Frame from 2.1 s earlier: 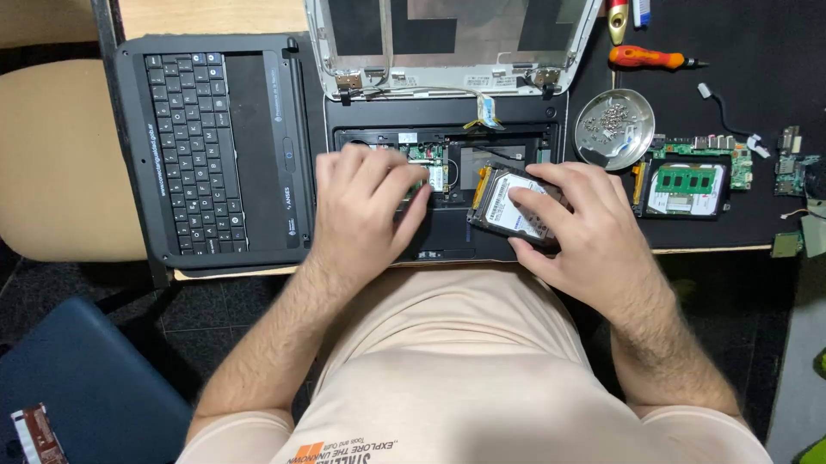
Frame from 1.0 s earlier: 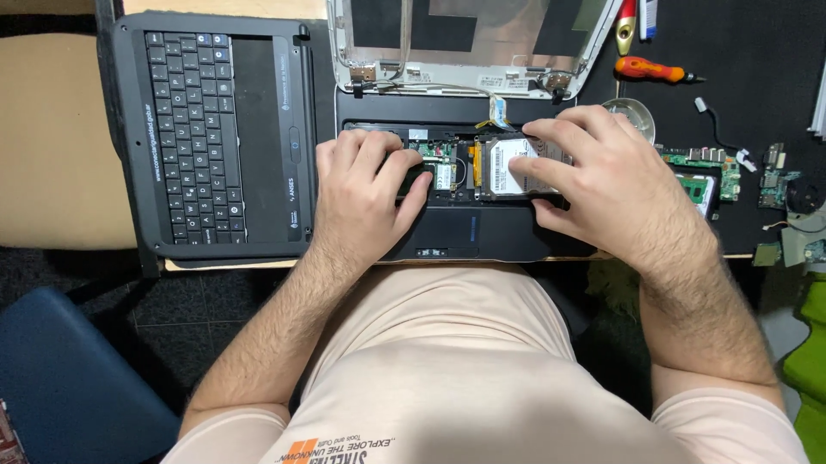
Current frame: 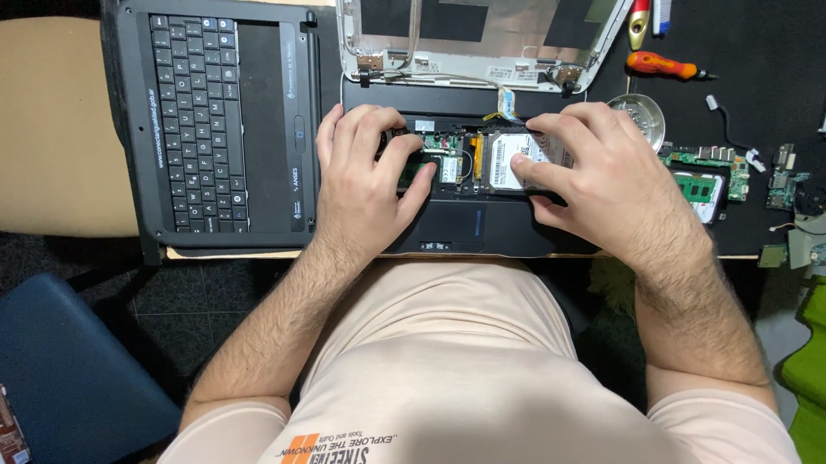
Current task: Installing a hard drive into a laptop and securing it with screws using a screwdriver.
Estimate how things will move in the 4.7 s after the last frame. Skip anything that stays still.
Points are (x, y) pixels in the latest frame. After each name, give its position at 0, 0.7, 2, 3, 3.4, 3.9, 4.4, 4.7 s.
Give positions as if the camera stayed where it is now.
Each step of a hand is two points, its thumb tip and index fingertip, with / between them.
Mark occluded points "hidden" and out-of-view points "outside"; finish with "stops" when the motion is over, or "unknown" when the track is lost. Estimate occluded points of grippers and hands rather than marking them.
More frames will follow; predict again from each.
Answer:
2.5-inch hard drive with white label: (523, 161) (517, 162) (514, 163) (511, 162) stops
left hand: (428, 160)/(415, 146) (432, 165)/(415, 145) (434, 158)/(411, 128) stops
right hand: (543, 197)/(523, 166) (533, 199)/(517, 165) (540, 190)/(525, 155) (533, 194)/(512, 151) (531, 193)/(511, 155) (533, 190)/(510, 154) (531, 189)/(509, 153) (518, 181)/(509, 160)

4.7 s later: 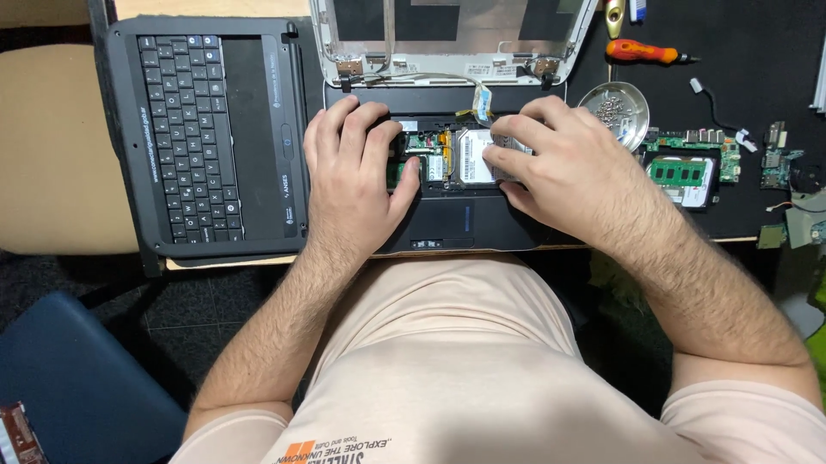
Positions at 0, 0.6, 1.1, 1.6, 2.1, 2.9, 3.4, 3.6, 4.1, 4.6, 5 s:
orange-handled screwdriver: (649, 53) (649, 53) (649, 53) (649, 53) (649, 53) (649, 53) (649, 53) (649, 53) (649, 53) (642, 53) (598, 181)
left hand: (411, 155)/(394, 129) (466, 202)/(462, 154) (470, 184)/(462, 160) (453, 156)/(454, 170) (470, 160)/(456, 168) (411, 206)/(386, 226) (413, 214)/(396, 223) (417, 216)/(390, 234) (428, 252)/(395, 247) (428, 251)/(398, 240) (425, 230)/(398, 217)
right hand: (503, 175)/(492, 155) (500, 170)/(498, 159) (497, 173)/(494, 150) (521, 175)/(499, 151) (537, 166)/(518, 150) (563, 220)/(562, 226) (569, 194)/(563, 186) (550, 180)/(545, 156) (550, 184)/(533, 158) (654, 63)/(661, 46) (567, 189)/(574, 169)

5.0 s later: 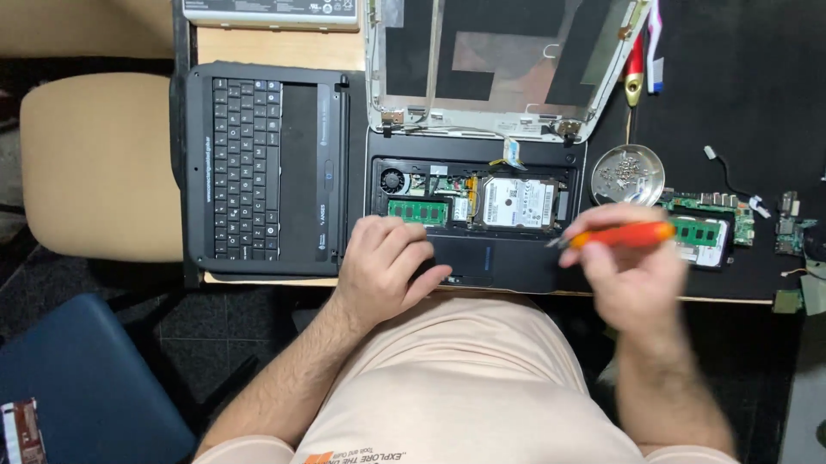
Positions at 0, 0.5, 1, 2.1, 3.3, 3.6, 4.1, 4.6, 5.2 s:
orange-handled screwdriver: (617, 236) (543, 254) (546, 246) (581, 251) (621, 228) (619, 249) (697, 280) (683, 268) (707, 224)
opened laptop with black base and white lid: (475, 165) (475, 165) (475, 168) (484, 184) stops
left hand: (451, 268)/(426, 253) (474, 250)/(457, 193) (458, 242)/(404, 179) (402, 265)/(372, 176) (449, 247)/(426, 196) stops
right hand: (587, 241)/(594, 223) (522, 264)/(520, 246) (530, 266)/(525, 246) (554, 256)/(558, 242) (621, 228)/(622, 223) (620, 251)/(617, 245) (650, 251)/(697, 283) (649, 242)/(683, 269) (661, 217)/(747, 201)

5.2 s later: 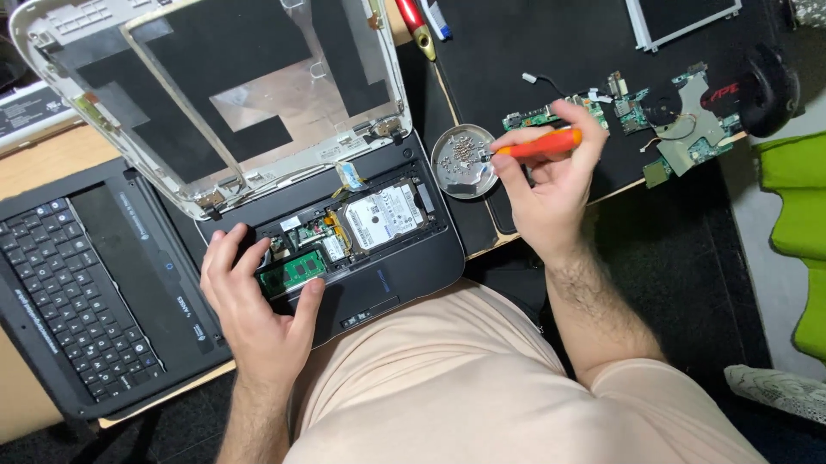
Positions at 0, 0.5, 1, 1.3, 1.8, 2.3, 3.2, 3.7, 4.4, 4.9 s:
orange-handled screwdriver: (534, 146) (509, 147) (486, 150) (483, 152) (498, 145) (508, 139) (413, 205) (411, 211) (405, 238) (461, 149)
left hand: (315, 278)/(263, 241) (315, 277)/(265, 241) (317, 274)/(265, 240) (314, 281)/(266, 241) (311, 281)/(264, 239) (313, 282)/(266, 240) (352, 257)/(349, 248) (352, 258)/(351, 256) (353, 255)/(349, 255) (378, 265)/(362, 233)
right hand: (498, 156)/(552, 111) (495, 154)/(535, 121) (474, 155)/(503, 131) (472, 155)/(499, 131) (484, 150)/(518, 125) (491, 144)/(531, 114) (408, 216)/(434, 153) (399, 226)/(428, 164) (392, 251)/(428, 199) (444, 160)/(490, 117)

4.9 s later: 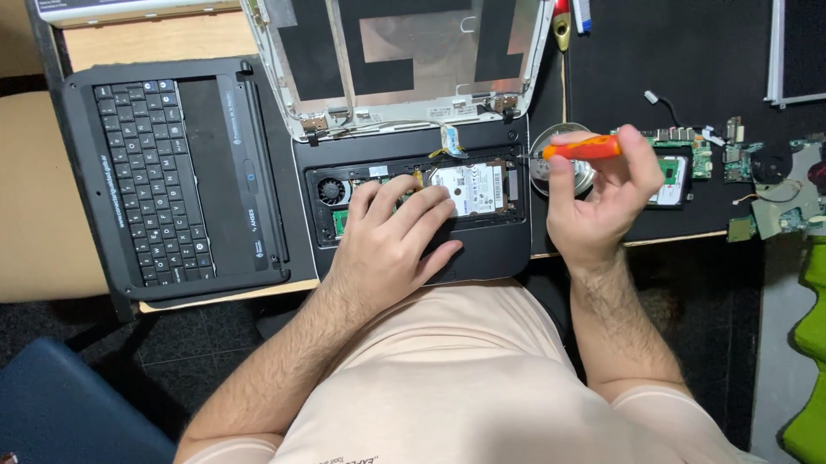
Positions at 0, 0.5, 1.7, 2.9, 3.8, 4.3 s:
orange-handled screwdriver: (581, 150) (561, 140) (547, 139) (539, 142) (538, 134) (547, 138)
left hand: (461, 238)/(453, 203) (457, 227)/(442, 195) stops
right hand: (556, 156)/(628, 126) (539, 145)/(594, 120) (528, 141)/(564, 124) (523, 142)/(553, 136) (525, 137)/(545, 121) (532, 140)/(567, 128)

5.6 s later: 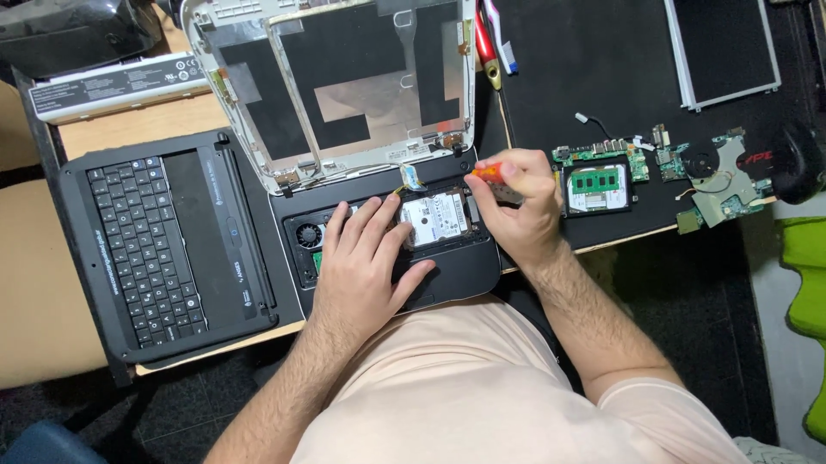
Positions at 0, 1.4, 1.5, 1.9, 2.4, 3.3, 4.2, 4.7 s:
orange-handled screwdriver: (489, 171) (554, 169) (557, 172) (563, 167) (568, 165) (585, 167) (590, 156) (502, 197)
right hand: (469, 172)/(498, 168) (533, 175)/(588, 154) (536, 179)/(590, 159) (549, 173)/(594, 158) (551, 167)/(593, 154) (563, 170)/(644, 142) (574, 154)/(617, 135) (489, 206)/(526, 170)

